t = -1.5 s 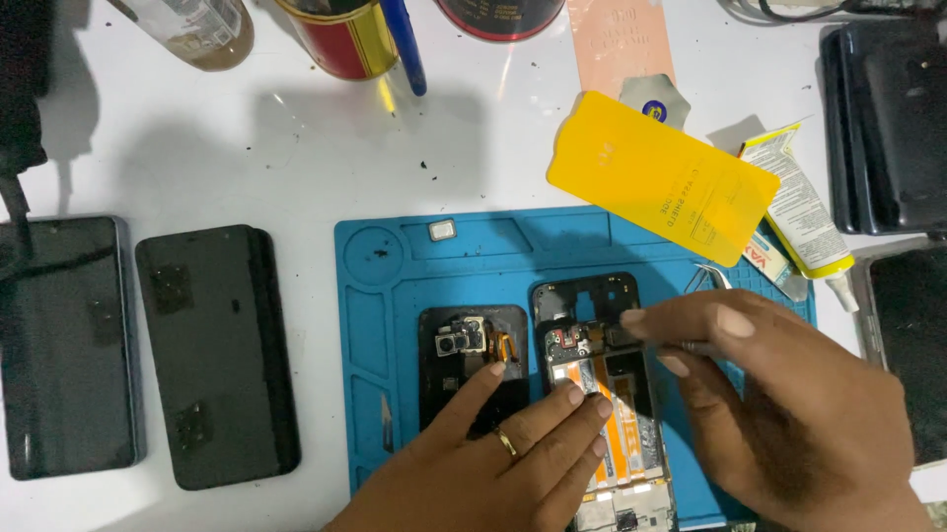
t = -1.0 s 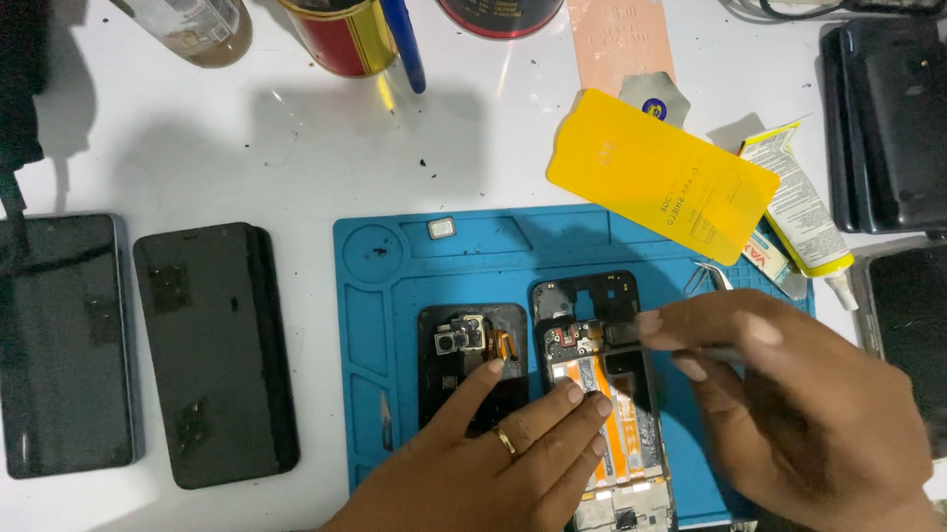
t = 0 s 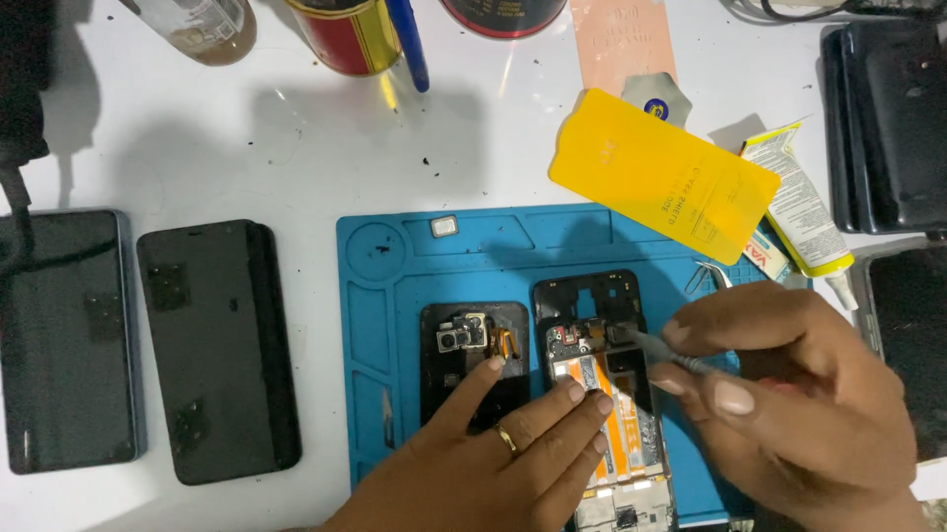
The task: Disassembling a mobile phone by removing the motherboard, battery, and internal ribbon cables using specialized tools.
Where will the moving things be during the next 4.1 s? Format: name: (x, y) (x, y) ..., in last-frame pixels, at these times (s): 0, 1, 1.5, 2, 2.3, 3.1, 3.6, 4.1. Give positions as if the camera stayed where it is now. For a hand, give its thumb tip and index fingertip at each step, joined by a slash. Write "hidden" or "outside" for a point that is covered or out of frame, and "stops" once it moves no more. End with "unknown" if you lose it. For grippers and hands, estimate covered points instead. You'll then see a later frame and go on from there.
red-capped precision screwdriver: (695, 365) (746, 346) (787, 337) (834, 326) (638, 324) (595, 313) (597, 304) (601, 290)
left hand: (575, 509)/(607, 440) (579, 512)/(607, 442) (584, 501)/(620, 445) (576, 511)/(616, 443) (567, 511)/(605, 448) outside/(603, 444) outside/(603, 446) outside/(602, 447)
right hand: (684, 380)/(699, 380) (726, 342)/(832, 272) (738, 365)/(726, 317) (782, 347)/outside (632, 338)/(627, 317) (612, 348)/(627, 326) (601, 336)/(635, 325) (613, 335)/(643, 329)

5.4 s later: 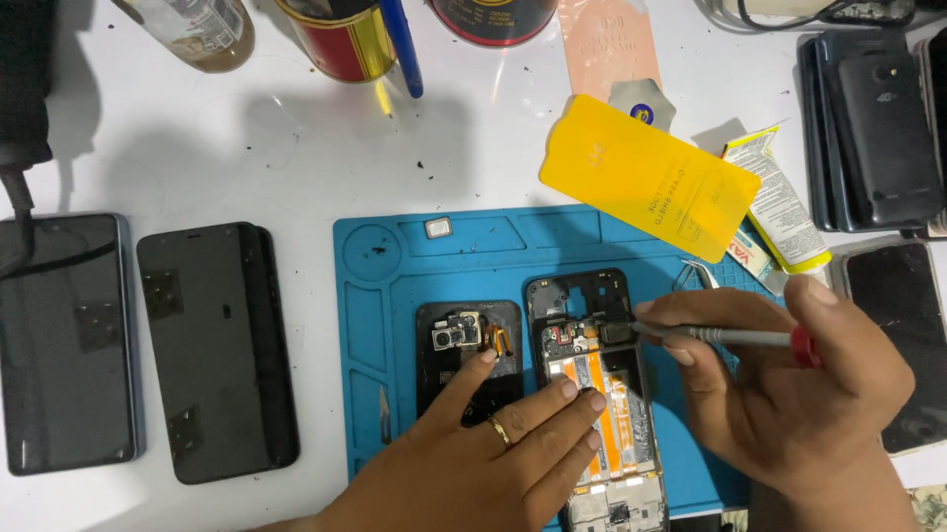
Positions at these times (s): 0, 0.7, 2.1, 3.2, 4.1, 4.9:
red-capped precision screwdriver: (722, 335) (711, 343) (678, 370) (595, 323) (787, 313) (697, 332)
left hand: (564, 498)/(597, 439) (567, 500)/(599, 438) (562, 497)/(597, 438) (558, 488)/(594, 439) (562, 527)/(594, 442) (560, 492)/(594, 437)
right hand: (689, 350)/(797, 288) (674, 358)/(762, 304) (646, 378)/(679, 401) (602, 328)/(616, 316) (744, 308)/(770, 246) (658, 349)/(755, 267)

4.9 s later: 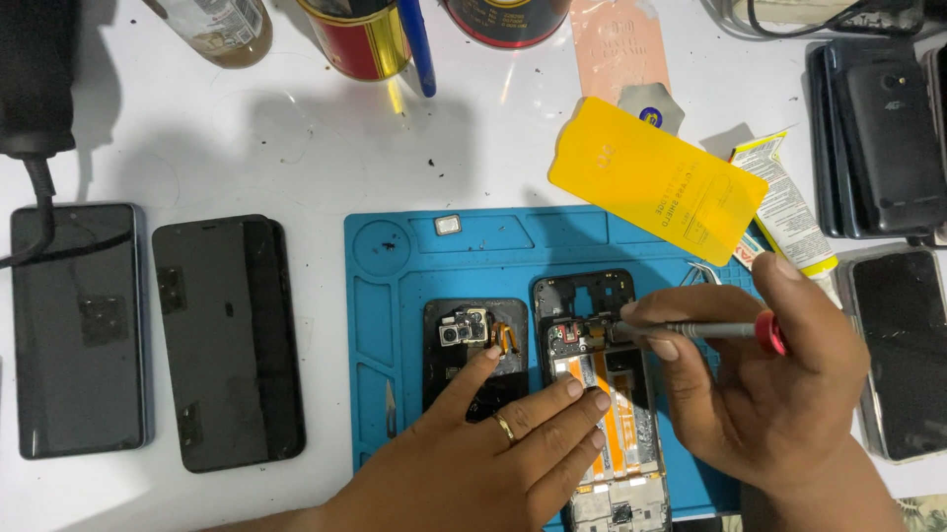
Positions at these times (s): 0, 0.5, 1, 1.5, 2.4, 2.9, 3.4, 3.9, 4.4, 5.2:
red-capped precision screwdriver: (707, 330) (705, 330) (641, 348) (660, 347) (664, 342) (653, 355) (676, 348) (687, 347) (687, 349) (601, 338)
left hand: (567, 488)/(601, 435) (573, 502)/(600, 435) (570, 495)/(601, 437) (571, 522)/(602, 435) (573, 503)/(599, 431) (571, 514)/(601, 433) (570, 495)/(602, 430) (568, 489)/(601, 433) stops
right hand: (668, 347)/(767, 265) (666, 348)/(761, 274) (625, 367)/(660, 355) (639, 370)/(675, 327) (651, 372)/(686, 304) (628, 388)/(672, 353) (659, 363)/(711, 323) (652, 393)/(710, 305) (660, 361)/(686, 345) (600, 349)/(579, 316)

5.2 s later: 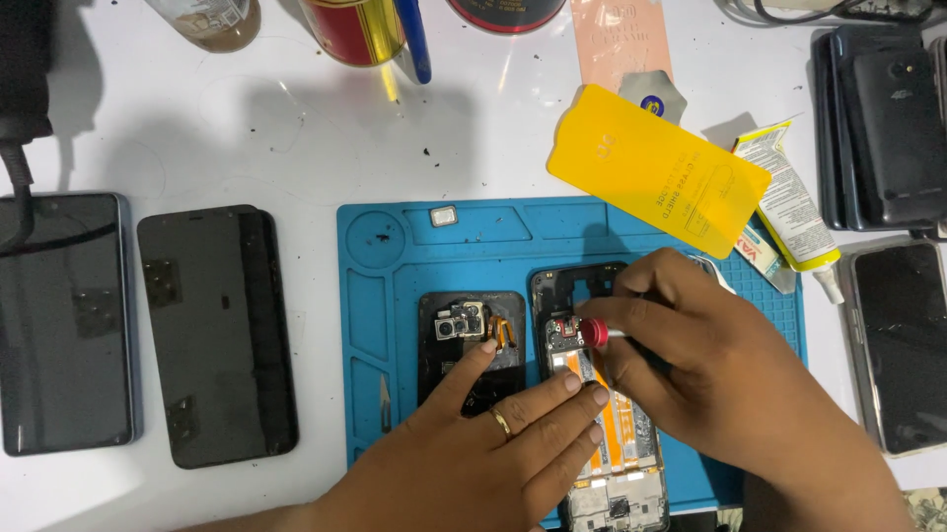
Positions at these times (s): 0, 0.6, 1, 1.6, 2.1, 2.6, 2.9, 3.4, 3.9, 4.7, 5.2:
red-capped precision screwdriver: (601, 332) (606, 344) (607, 350) (606, 351) (577, 348) (596, 312) (652, 295) (653, 359) (655, 372) (586, 379) (651, 369)
left hand: (568, 482)/(599, 431) (558, 478)/(597, 430) (559, 481)/(598, 432) (562, 494)/(599, 432) (560, 484)/(598, 434) (559, 492)/(600, 432) (548, 509)/(598, 437) (547, 514)/(596, 433) (551, 513)/(595, 435) (552, 499)/(596, 428) (557, 500)/(600, 429)
right hand: (600, 343)/(579, 311) (596, 362)/(605, 348) (597, 361)/(601, 348) (617, 353)/(608, 338) (596, 355)/(596, 329) (611, 304)/(601, 295) (637, 289)/(622, 273) (634, 360)/(616, 358) (624, 360)/(596, 328) (576, 368)/(557, 337) (627, 366)/(623, 323)

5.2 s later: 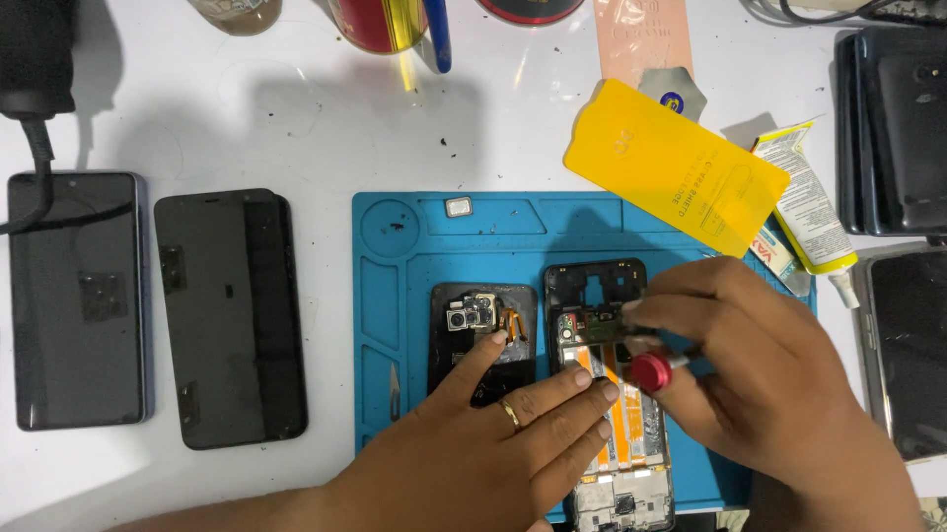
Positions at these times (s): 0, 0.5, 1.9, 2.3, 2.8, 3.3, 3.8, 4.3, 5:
red-capped precision screwdriver: (666, 365) (786, 283) (707, 272) (741, 266) (799, 288) (713, 352) (723, 373) stops
curved metal tweezers: (738, 285) (738, 285) (738, 285) (738, 285) (738, 285) (738, 285) (761, 298) (713, 339) (726, 355)
small black phone speaker cover: (610, 331) (725, 297) (600, 280) stops
left hand: (565, 493)/(610, 424) (565, 491)/(607, 429) (552, 510)/(604, 432) (552, 509)/(606, 431) (560, 531)/(610, 435) (574, 493)/(625, 408) (580, 482)/(627, 409) (586, 496)/(616, 417) (575, 509)/(619, 418)
right hand: (643, 361)/(639, 318) (743, 258)/(744, 241) (658, 279)/(657, 260) (695, 268)/(701, 260) (756, 295)/(740, 270) (714, 357)/(733, 327) (773, 325)/(790, 310) (742, 374)/(746, 322) (746, 402)/(763, 353)

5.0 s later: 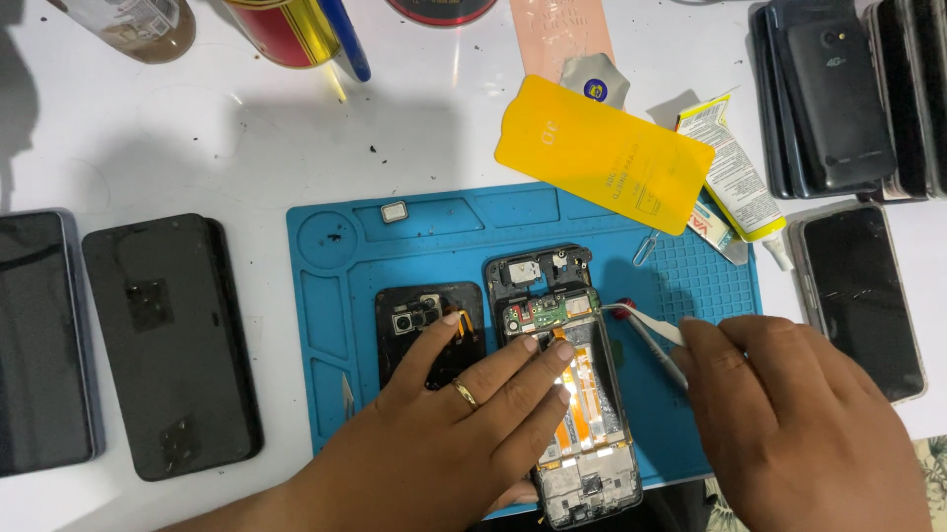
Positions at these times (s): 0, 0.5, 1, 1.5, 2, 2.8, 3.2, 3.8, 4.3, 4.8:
curved metal tweezers: (660, 328) (651, 337) (654, 331) (648, 324) (640, 327) (626, 345) (600, 332) (608, 380) (624, 312) (583, 341)
left hand: (530, 494)/(562, 400) (526, 494)/(566, 396) (530, 489)/(563, 399) (528, 492)/(564, 398) (524, 480)/(562, 398) (540, 478)/(544, 401) (515, 417)/(511, 335) (524, 462)/(541, 349) (544, 504)/(566, 397) (530, 490)/(561, 390)
right hand: (682, 372)/(693, 322) (682, 392)/(678, 336) (675, 362)/(679, 320) (674, 355)/(668, 317) (662, 369)/(658, 318) (634, 376)/(626, 317) (606, 347)/(608, 307) (626, 408)/(617, 374) (640, 333)/(636, 309) (589, 358)/(601, 333)

